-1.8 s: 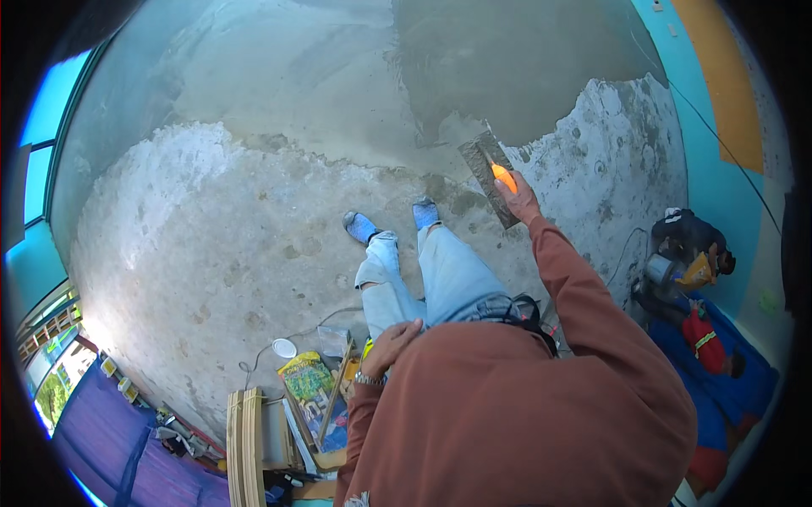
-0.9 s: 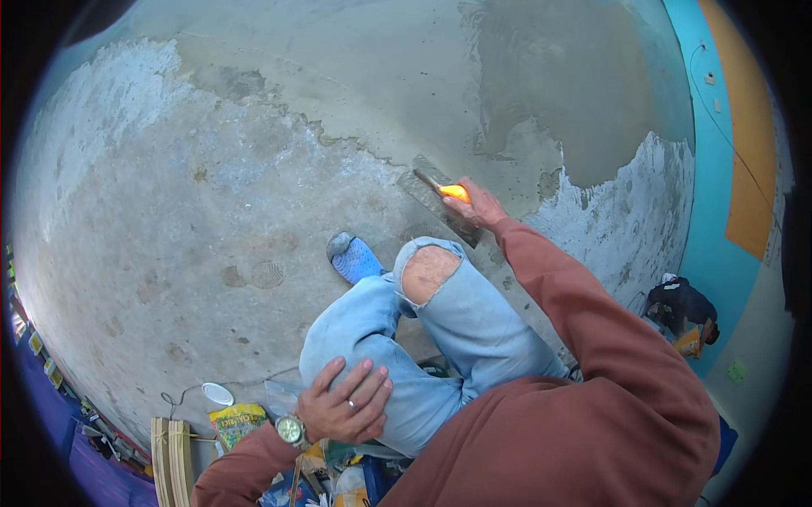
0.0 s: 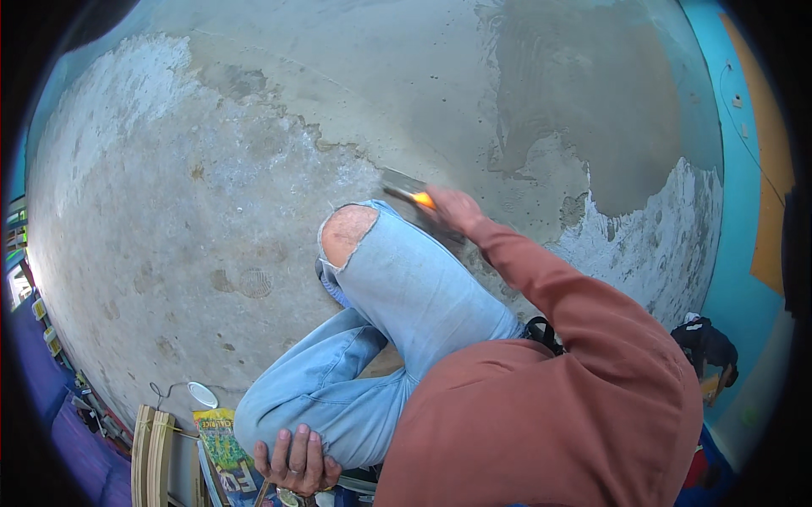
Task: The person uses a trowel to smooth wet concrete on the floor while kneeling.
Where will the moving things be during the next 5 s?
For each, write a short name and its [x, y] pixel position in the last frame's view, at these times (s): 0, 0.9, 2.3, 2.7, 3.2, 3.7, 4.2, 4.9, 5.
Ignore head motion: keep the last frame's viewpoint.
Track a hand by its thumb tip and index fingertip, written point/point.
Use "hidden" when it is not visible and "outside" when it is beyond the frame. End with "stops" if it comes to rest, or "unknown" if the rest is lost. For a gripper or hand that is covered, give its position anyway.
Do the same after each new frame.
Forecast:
metal trowel with orange handle: [422, 203] [392, 177] [387, 165] [412, 191] [398, 185] [394, 177] [394, 169] [383, 154] [397, 165]
right hand: [422, 204]/[432, 195] [394, 174]/[405, 167] [387, 166]/[396, 156] [407, 185]/[418, 175] [398, 183]/[404, 172] [393, 176]/[399, 166] [387, 163]/[398, 155] [382, 145]/[393, 135] [393, 162]/[404, 153]

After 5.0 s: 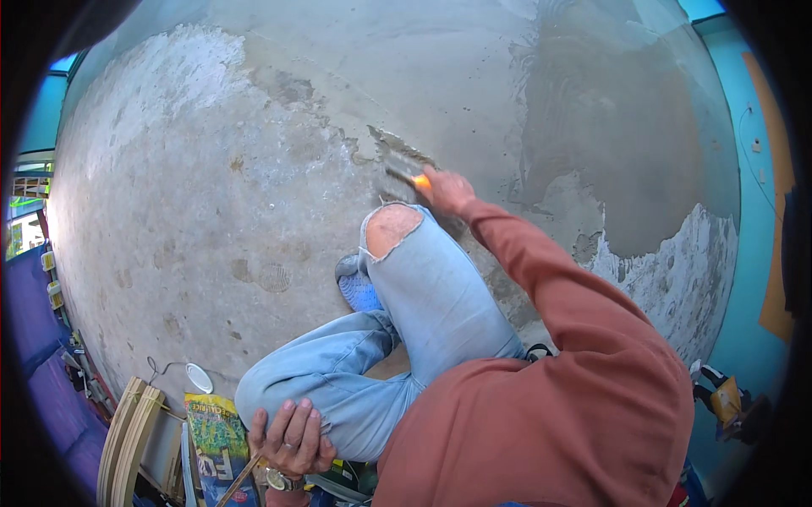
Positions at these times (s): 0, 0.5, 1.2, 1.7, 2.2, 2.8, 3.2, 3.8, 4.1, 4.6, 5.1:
metal trowel with orange handle: [422, 185] [396, 160] [412, 181] [416, 170] [437, 136] [465, 238] [407, 160] [449, 159] [409, 93] [484, 115] [433, 159]
right hand: [419, 183]/[430, 175] [394, 161]/[405, 155] [412, 176]/[420, 167] [416, 164]/[425, 157] [435, 114]/[440, 124] [464, 225]/[469, 217] [407, 140]/[418, 147] [453, 162]/[446, 153] [414, 90]/[407, 83] [478, 102]/[482, 96] [432, 142]/[435, 144]

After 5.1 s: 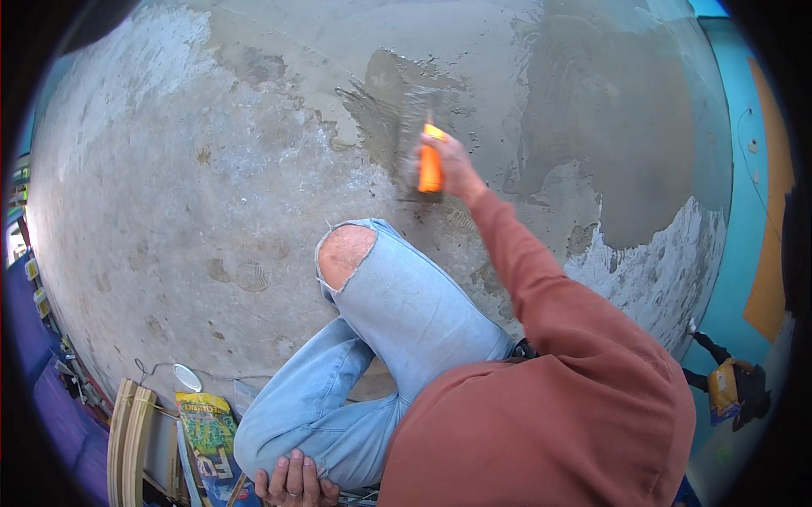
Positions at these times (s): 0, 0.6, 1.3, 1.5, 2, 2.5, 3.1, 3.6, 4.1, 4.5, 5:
metal trowel with orange handle: [424, 147] [421, 107] [523, 206] [541, 235] [520, 216] [538, 275] [497, 192] [473, 137] [503, 142] [482, 193] [412, 103]
left hand: [322, 481]/[311, 463] [326, 478]/[308, 456] [303, 447]/[289, 418] [301, 441]/[289, 410] [306, 450]/[294, 420] [301, 453]/[285, 424] [303, 460]/[287, 432] [314, 467]/[295, 441] [312, 468]/[295, 443] [309, 467]/[292, 442] [314, 471]/[296, 447]
right hand: [423, 129]/[426, 130] [410, 90]/[423, 92] [519, 193]/[520, 200] [542, 223]/[542, 229] [527, 213]/[524, 218] [534, 279]/[540, 274] [492, 192]/[500, 185] [470, 137]/[479, 129] [497, 144]/[508, 137] [481, 199]/[486, 189] [406, 100]/[413, 91]

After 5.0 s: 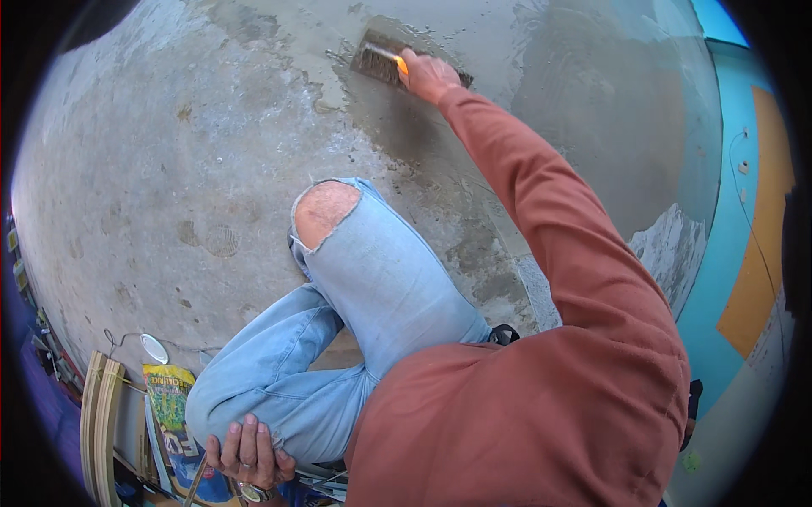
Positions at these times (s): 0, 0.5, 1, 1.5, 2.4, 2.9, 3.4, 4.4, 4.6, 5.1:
metal trowel with orange handle: [407, 68] [439, 84] [464, 175] [405, 73] [408, 11] [528, 102] [394, 43] [504, 228] [492, 174] [406, 22]
left hand: [275, 450]/[257, 423] [280, 453]/[265, 428] [258, 418]/[245, 387] [218, 322]/[224, 292] [168, 296]/[159, 258] [97, 354]/[86, 324] [68, 283]/[58, 255] [61, 204]/[57, 179] [61, 227]/[55, 197] [74, 304]/[63, 285]
right hand: [401, 65]/[410, 57] [433, 85]/[448, 79] [464, 183]/[472, 176] [402, 71]/[414, 66] outside [515, 78]/[527, 89] [380, 28]/[399, 38] [529, 223]/[516, 226] [525, 172]/[509, 174] outside/[407, 16]

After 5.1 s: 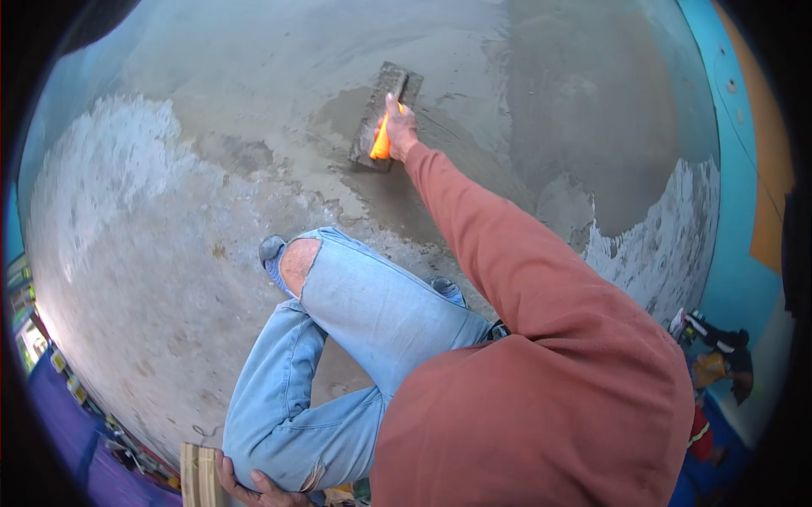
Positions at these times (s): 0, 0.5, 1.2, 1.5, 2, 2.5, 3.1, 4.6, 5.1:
metal trowel with orange handle: [387, 117] [325, 134] [521, 178] [554, 243] [496, 225] [432, 92] [551, 175] [557, 251] [493, 254]
left hand: [252, 473]/[224, 460] [258, 477]/[227, 463] [244, 464]/[207, 444] [241, 463]/[206, 442] [236, 463]/[208, 445] [251, 476]/[225, 458] unknown
right hand: [387, 91]/[385, 109] [306, 134]/[321, 127] [519, 163]/[522, 167] [558, 229]/[558, 233] [494, 228]/[495, 215] [427, 86]/[436, 80] [552, 153]/[553, 162] [553, 244]/[556, 243] [491, 269]/[496, 252]

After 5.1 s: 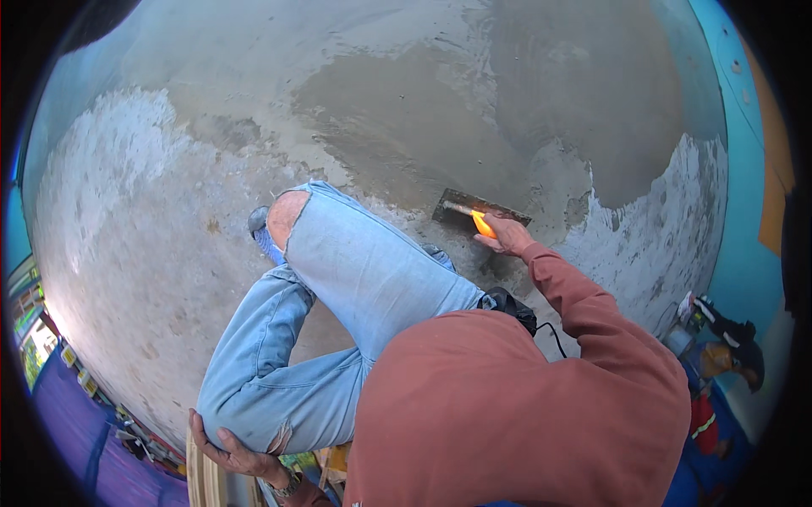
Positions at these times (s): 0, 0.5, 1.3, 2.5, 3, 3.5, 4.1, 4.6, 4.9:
metal trowel with orange handle: [481, 218] [445, 182] [342, 81] [342, 171] [292, 120] [378, 203] [290, 154] [266, 141] [274, 97]
left hand: [217, 430]/[195, 412] [225, 435]/[203, 420] [233, 438]/[211, 423] [246, 443]/[222, 429] [243, 439]/[221, 425] stops
right hand: [479, 233]/[484, 216] [447, 192]/[452, 177] [329, 93]/[346, 83] [332, 171]/[345, 165] [294, 92]/[297, 107] [375, 206]/[376, 188] [272, 150]/[291, 146] [243, 124]/[257, 129] [279, 64]/[275, 80]

